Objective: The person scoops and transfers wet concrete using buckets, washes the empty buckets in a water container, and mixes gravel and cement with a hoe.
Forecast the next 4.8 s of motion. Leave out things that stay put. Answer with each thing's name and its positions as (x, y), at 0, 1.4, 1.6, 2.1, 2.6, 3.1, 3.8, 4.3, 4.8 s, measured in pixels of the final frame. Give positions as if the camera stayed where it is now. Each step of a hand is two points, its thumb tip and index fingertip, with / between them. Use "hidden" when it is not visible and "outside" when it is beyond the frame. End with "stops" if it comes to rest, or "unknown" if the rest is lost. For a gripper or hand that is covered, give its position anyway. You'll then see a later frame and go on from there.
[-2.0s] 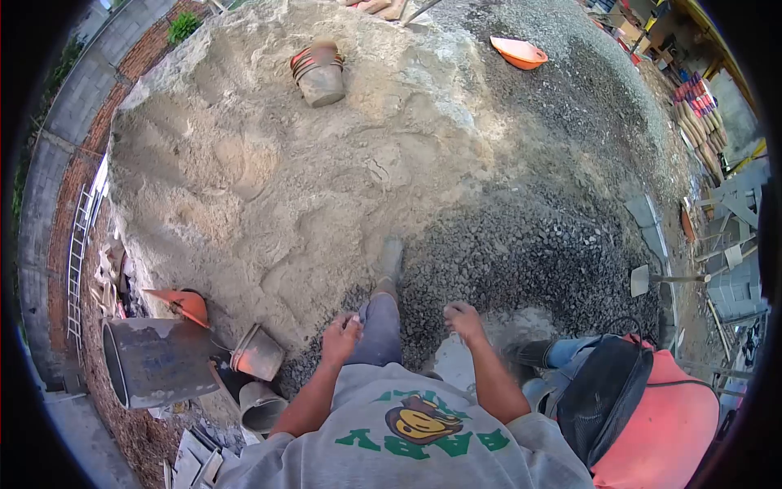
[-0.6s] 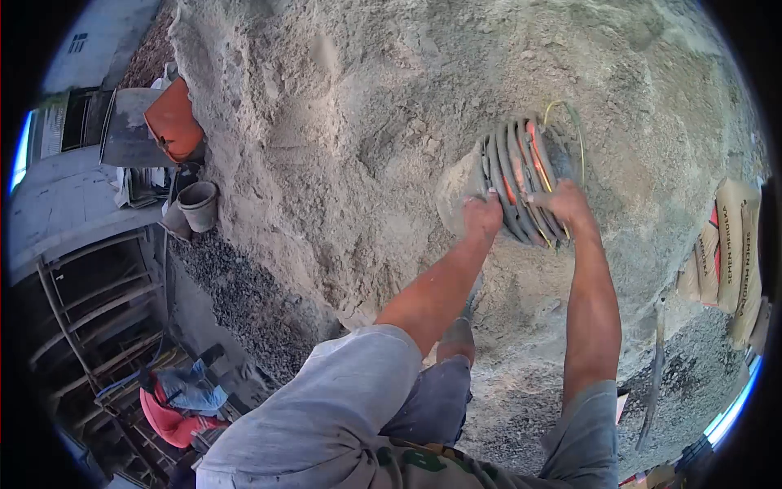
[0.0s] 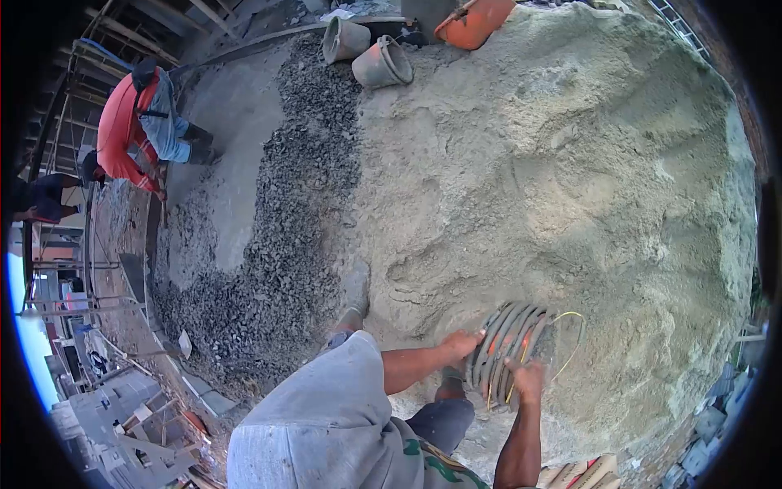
tall stack of buckets with yellow handles: (507, 355) (222, 215) (231, 190) (283, 156) (272, 157) (283, 155) stops
left hand: (483, 331)/(468, 343) (198, 231)/(209, 231) (210, 200)/(222, 201) (239, 216)/(246, 218) (221, 220)/(228, 221) (214, 218)/(221, 220) (208, 177)/(217, 181) (233, 160)/(240, 163) (254, 103)/(262, 107)
right hand: (509, 361)/(521, 358) (189, 191)/(199, 187) (188, 176)/(194, 171) (260, 147)/(259, 146) (249, 142)/(249, 134) (390, 162)/(408, 170) (404, 166)/(413, 173) (416, 141)/(419, 142) (436, 92)/(440, 91)

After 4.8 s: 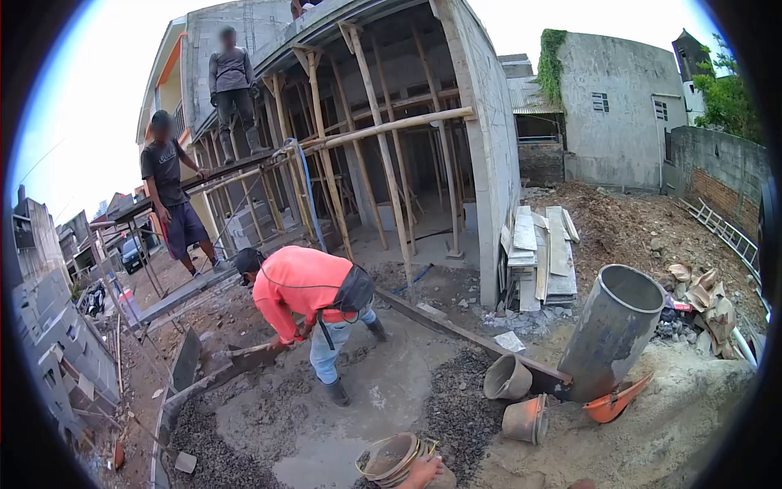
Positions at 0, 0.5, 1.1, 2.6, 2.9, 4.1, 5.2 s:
pinkish cement-coated bucket with wire handle: hidden hidden hidden hidden hidden (501, 442) (513, 404)
left hand: (438, 459)/(440, 462) outside outside outside unknown
right hand: outside/(569, 487) outside outside unknown

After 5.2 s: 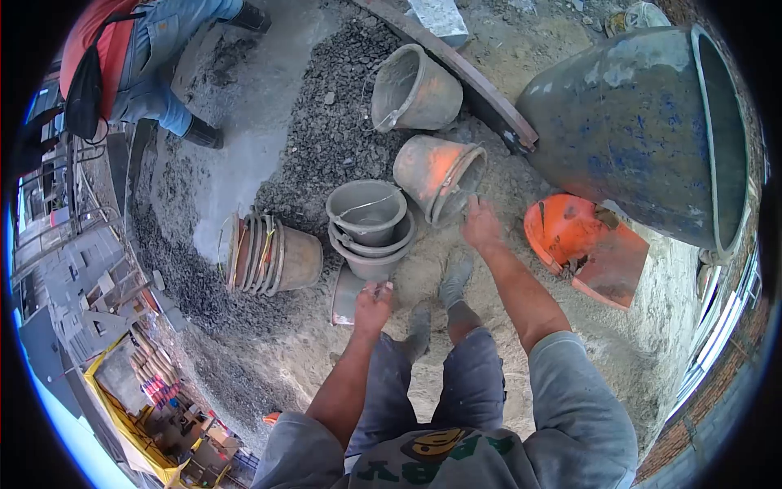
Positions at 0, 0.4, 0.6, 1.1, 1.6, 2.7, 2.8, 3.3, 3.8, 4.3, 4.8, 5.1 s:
pinkish cement-coated bucket with wire handle: (367, 211) (355, 206) (329, 201) hidden (735, 151) (740, 130) hidden hidden (238, 120) (225, 70) hidden hidden
left hand: (387, 288)/(382, 281) (348, 303)/(344, 298) (333, 286)/(320, 264) unknown
right hand: (462, 219)/(469, 196) (359, 227)/(365, 224) (281, 233)/(311, 253) (706, 111)/(671, 104) (745, 175)/(750, 160) (736, 198)/(726, 192) unknown

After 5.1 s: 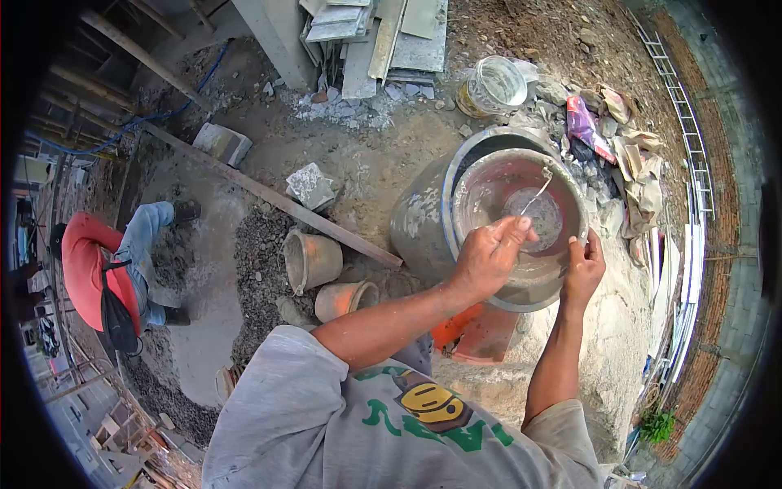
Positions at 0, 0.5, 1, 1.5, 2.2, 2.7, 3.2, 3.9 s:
pinkish cement-coated bucket with wire handle: (519, 225) (520, 225) (497, 255) (542, 224) (243, 282) (207, 309) (192, 273) (544, 237)
left hand: (521, 215)/(524, 239) (463, 201)/(456, 211) (530, 227)/(519, 230) (653, 255)/(616, 250) (223, 291)/(234, 290) (202, 336)/(208, 333) (194, 311)/(202, 305) (504, 210)/(498, 214)
right hand: (572, 237)/(578, 223) (504, 220)/(514, 209) (508, 249)/(508, 253) (606, 246)/(605, 242) (291, 250)/(295, 248) (211, 309)/(212, 304) (198, 286)/(199, 282) (540, 220)/(550, 219)

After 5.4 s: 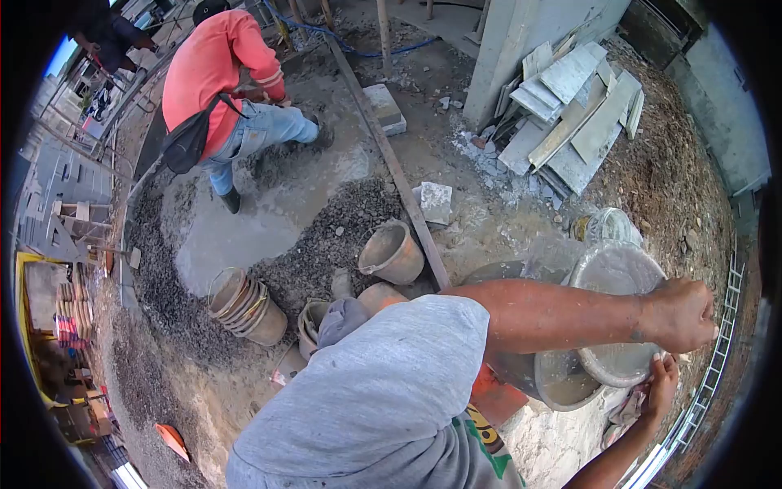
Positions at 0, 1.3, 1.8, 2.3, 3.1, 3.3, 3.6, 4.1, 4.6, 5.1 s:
pinkish cement-coated bucket with wire handle: (618, 312) (270, 214) (399, 190) (588, 343) (542, 352) (557, 339) (608, 331) (554, 261) (307, 231) (270, 222)
left hand: (701, 327)/(688, 322) (238, 239)/(243, 237) (409, 203)/(420, 196) (584, 312)/(579, 314) (576, 341)/(568, 336) (602, 361)/(591, 356) (664, 362)/(651, 353) (634, 285)/(620, 240) (301, 227)/(303, 226) (240, 243)/(242, 240)
right hand: (657, 355)/(653, 355) (254, 225)/(253, 223) (447, 208)/(456, 203) (602, 354)/(605, 354) (538, 361)/(536, 364) (559, 372)/(553, 373) (605, 379)/(603, 374) (616, 308)/(614, 299) (339, 230)/(346, 229) (251, 237)/(255, 231)

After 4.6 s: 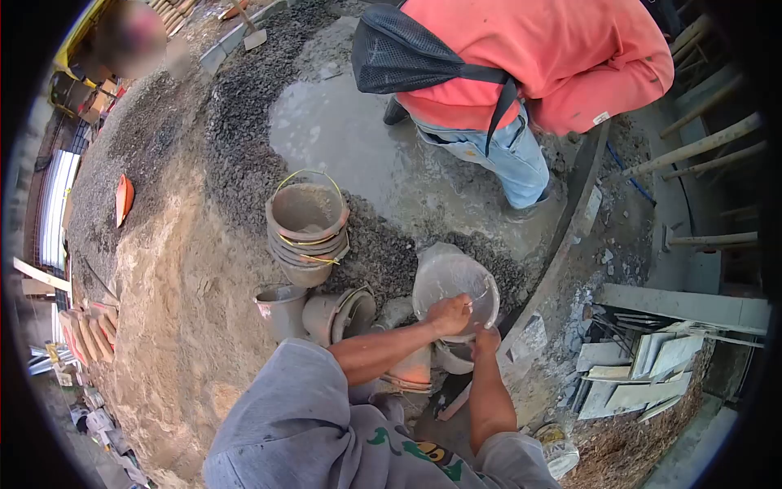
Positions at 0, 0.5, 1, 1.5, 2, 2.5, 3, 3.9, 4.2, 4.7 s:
pinkish cement-coated bucket with wire handle: (457, 295) (443, 250) (537, 375) outside outside outside outside (439, 269) (453, 237) (535, 347)
left hand: (468, 311)/(466, 304) (385, 210)/(388, 208) (540, 438)/(548, 430) outside outside outside unknown
right hand: (477, 324)/(479, 323) (409, 240)/(419, 234) (569, 417)/(550, 409) outside outside outside outside (455, 279)/(461, 276) (419, 232)/(425, 226) (566, 369)/(553, 375)

